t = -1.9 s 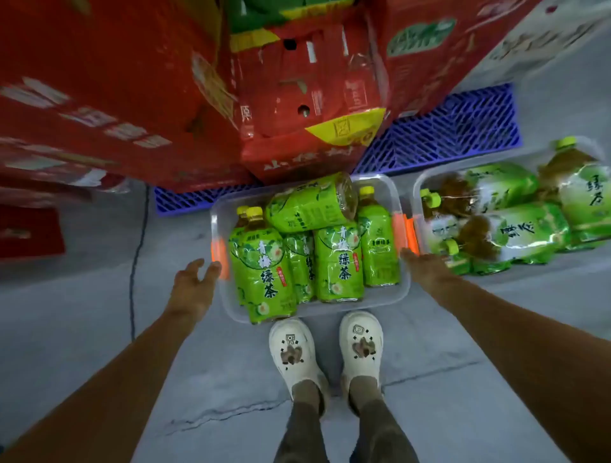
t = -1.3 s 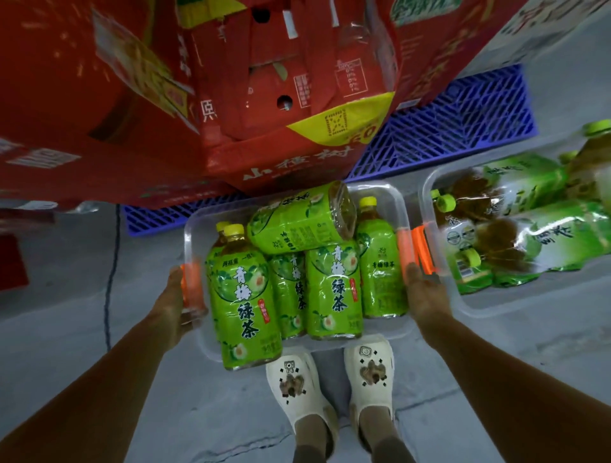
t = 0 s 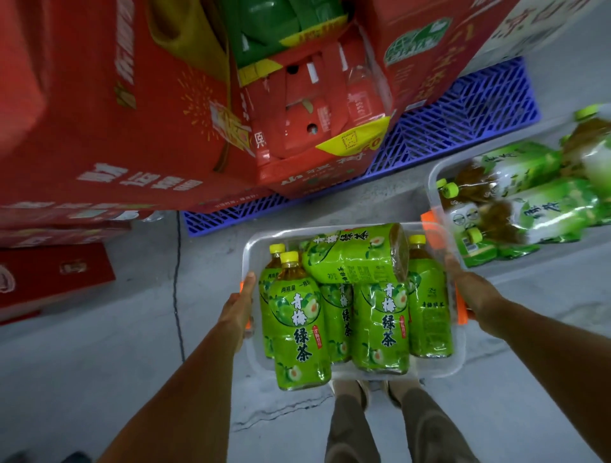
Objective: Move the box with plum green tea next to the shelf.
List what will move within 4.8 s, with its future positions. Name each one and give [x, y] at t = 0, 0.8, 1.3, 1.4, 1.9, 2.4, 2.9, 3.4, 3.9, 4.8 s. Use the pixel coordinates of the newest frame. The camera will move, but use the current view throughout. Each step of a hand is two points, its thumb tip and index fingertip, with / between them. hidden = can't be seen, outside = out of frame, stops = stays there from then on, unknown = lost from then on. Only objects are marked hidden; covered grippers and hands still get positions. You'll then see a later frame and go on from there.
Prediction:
clear box of plum green tea bottles: [353, 301] outside hidden hidden hidden hidden hidden hidden outside outside
left hand: [250, 272]/[249, 295] outside/[313, 408] unknown
right hand: [448, 247]/[443, 283] outside unknown

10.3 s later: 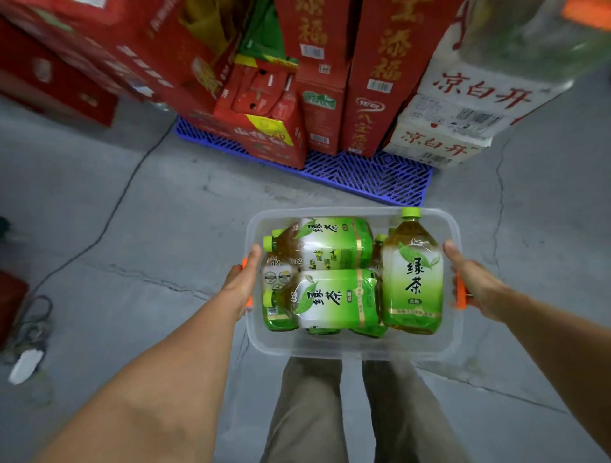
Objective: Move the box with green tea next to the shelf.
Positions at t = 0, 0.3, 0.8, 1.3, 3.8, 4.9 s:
clear box of green tea bottles: [354, 284] [338, 329] outside outside outside outside
left hand: [254, 243]/[248, 269] [191, 312]/[212, 329] outside outside outside outside
right hand: [445, 242]/[444, 274] [437, 249]/[446, 293] [252, 365]/[311, 342] outside outside outside

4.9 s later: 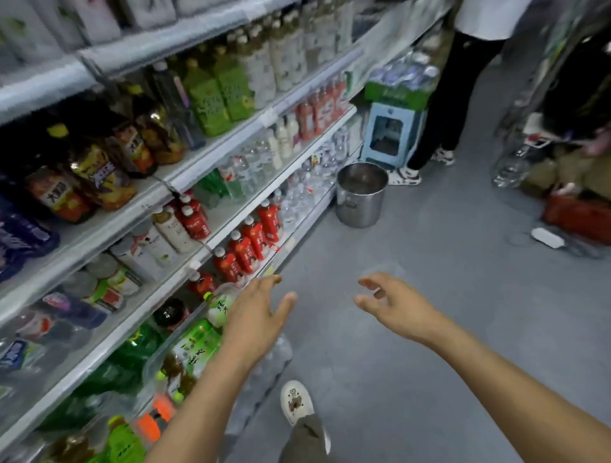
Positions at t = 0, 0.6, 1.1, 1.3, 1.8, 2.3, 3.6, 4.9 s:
left hand: [291, 292]/[281, 276] outside outside unknown
right hand: [353, 297]/[355, 283] outside unknown

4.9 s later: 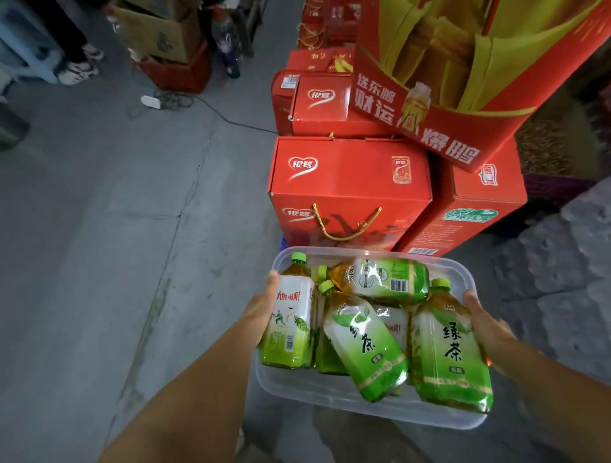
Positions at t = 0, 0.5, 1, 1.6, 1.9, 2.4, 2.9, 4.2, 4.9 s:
clear box of mixed green tea bottles: [370, 332] [265, 385] [31, 421] outside outside outside outside outside outside
left hand: [272, 264]/[290, 305] [136, 356]/[182, 378] outside outside outside outside outside outside outside
right hand: [464, 288]/[461, 333] [327, 312]/[348, 346] [41, 322]/[111, 332] outside outside outside outside outside outside

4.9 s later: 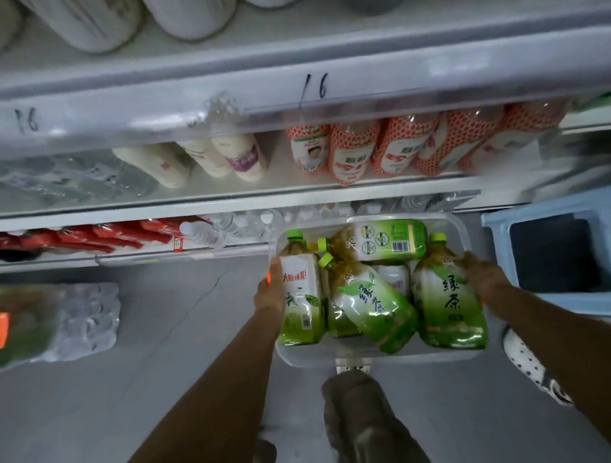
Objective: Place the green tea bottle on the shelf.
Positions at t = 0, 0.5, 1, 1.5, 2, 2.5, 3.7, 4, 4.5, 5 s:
green tea bottle with white leaf-print label: [300, 291] [300, 291] [296, 289] [301, 304] [297, 310] [161, 365] hidden hidden hidden hidden
green tea bottle with green label: [369, 303] [369, 303] [364, 302] [365, 309] [368, 318] [209, 388] hidden hidden hidden hidden
left hand: [270, 262]/[282, 284] [315, 308]/[271, 292] [324, 298]/[270, 275] [321, 319]/[290, 290] [311, 314]/[290, 296] [199, 361]/[199, 333] unknown
right hand: [464, 256]/[463, 271] [376, 311]/[405, 277] [352, 331]/[380, 270] [354, 334]/[382, 281] [355, 333]/[371, 297] [246, 340]/[255, 334] unknown

